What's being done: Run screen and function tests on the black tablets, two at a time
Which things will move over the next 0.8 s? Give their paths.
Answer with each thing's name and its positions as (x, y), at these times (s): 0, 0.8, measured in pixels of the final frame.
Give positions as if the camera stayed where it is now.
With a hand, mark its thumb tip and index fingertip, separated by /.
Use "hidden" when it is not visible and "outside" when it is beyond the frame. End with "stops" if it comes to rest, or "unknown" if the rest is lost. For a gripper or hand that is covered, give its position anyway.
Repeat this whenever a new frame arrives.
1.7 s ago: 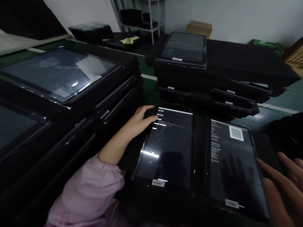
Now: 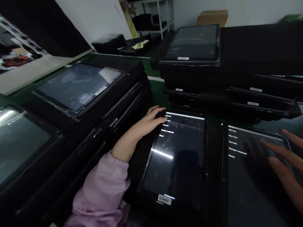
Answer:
right hand: (272, 163)/(262, 141) (272, 168)/(254, 158)

